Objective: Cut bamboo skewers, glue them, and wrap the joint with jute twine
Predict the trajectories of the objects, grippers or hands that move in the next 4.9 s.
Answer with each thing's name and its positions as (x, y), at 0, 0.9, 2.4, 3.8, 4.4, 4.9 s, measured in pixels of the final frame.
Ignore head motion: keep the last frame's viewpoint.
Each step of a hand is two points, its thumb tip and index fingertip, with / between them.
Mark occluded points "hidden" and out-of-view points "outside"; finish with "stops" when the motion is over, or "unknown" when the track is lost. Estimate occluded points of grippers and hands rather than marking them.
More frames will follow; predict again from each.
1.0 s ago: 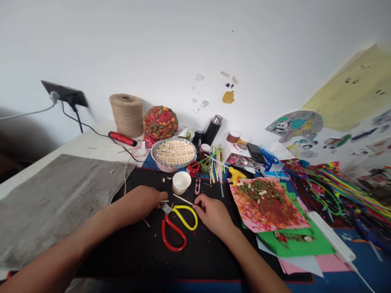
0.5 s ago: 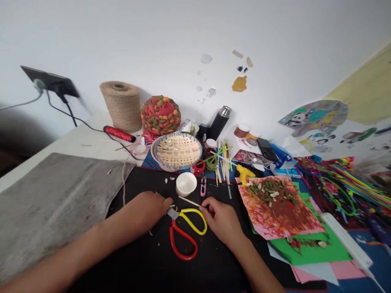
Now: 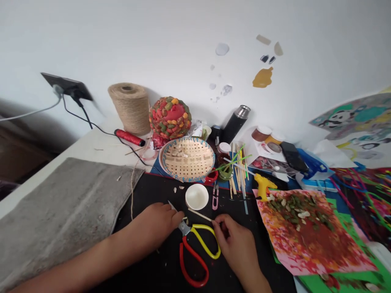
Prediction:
jute twine spool: (131, 108) (131, 108) (131, 108) (138, 114) (128, 114) (128, 114)
jute twine strand: (132, 189) (132, 199) (141, 198) hidden hidden (168, 234)
left hand: (173, 225)/(180, 221) (155, 121)/(151, 128) (132, 132)/(132, 132) (133, 94)/(134, 89) (138, 136)/(131, 143) (170, 191)/(166, 196)
right hand: (215, 221)/(215, 227) (217, 229)/(212, 233) (128, 185)/(132, 200) unknown

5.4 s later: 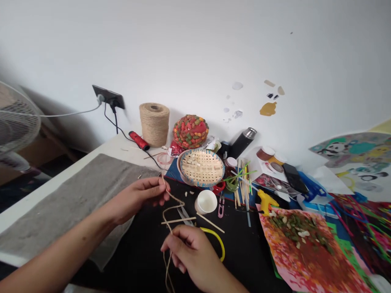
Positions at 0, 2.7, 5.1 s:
jute twine strand: (170, 208) (177, 254) hidden
left hand: (168, 187)/(169, 194) (170, 215)/(169, 221) (164, 119)/(160, 111)
right hand: (167, 233)/(162, 250) outside unknown

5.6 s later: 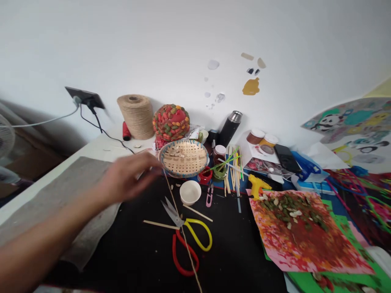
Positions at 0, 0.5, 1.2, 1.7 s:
small paper cup: (190, 193) (190, 193) (172, 185) (177, 186)
left hand: (157, 168)/(163, 165) (153, 218)/(155, 225) (166, 194)/(161, 196) (170, 198)/(169, 203)

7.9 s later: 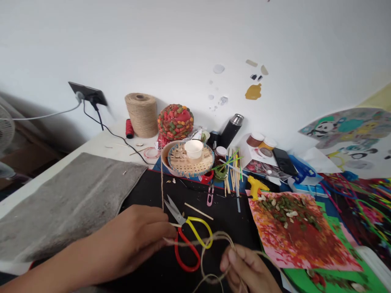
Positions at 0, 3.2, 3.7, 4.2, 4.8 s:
jute twine strand: (192, 243) hidden hidden (215, 256) (179, 207)
left hand: (170, 239)/(177, 246) (146, 104)/(140, 96) (148, 104)/(139, 97) (200, 224)/(222, 176) (171, 190)/(177, 199)

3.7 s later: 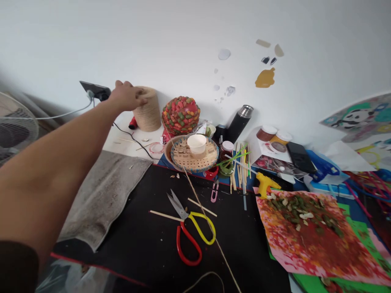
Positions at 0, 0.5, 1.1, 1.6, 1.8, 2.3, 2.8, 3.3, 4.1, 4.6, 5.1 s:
jute twine strand: hidden (216, 255) (179, 204) (142, 165) (133, 199) (122, 194) (132, 196) (132, 203) (160, 206) (165, 201) (145, 197)
left hand: (152, 99)/(143, 92) (196, 225)/(221, 174) (169, 187)/(176, 196) (100, 113)/(108, 121) (120, 156)/(120, 156) (178, 242)/(176, 216) (181, 216)/(188, 211) (189, 213)/(187, 214) (116, 109)/(104, 120) (120, 133)/(119, 135) outside/(223, 281)

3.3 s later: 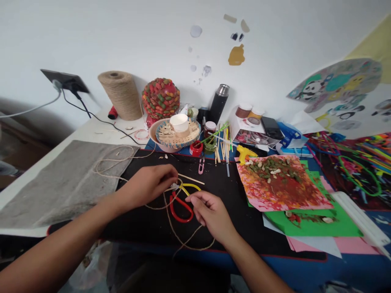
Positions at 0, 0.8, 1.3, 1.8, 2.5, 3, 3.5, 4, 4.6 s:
jute twine strand: (121, 174) (144, 162) (153, 170) (132, 166) (136, 164) (127, 157) (128, 153) (120, 153) (119, 156)
cut bamboo skewer: (191, 179) (191, 179) (191, 179) (191, 179) (191, 179) (189, 178) (188, 179) (191, 175) (185, 169)
left hand: (176, 178)/(175, 181) (85, 75)/(75, 87) (97, 115)/(97, 118) (198, 239)/(208, 219) (184, 214)/(190, 220) (180, 155)/(181, 163) (179, 162)/(184, 168) (174, 154)/(176, 164) (182, 163)/(184, 165)
right hand: (190, 194)/(185, 201) (189, 224)/(187, 235) (227, 221)/(215, 231) (186, 221)/(194, 241) (186, 212)/(185, 224) (197, 185)/(194, 185) (199, 182)/(199, 181) (200, 181)/(198, 182) (182, 174)/(187, 179)

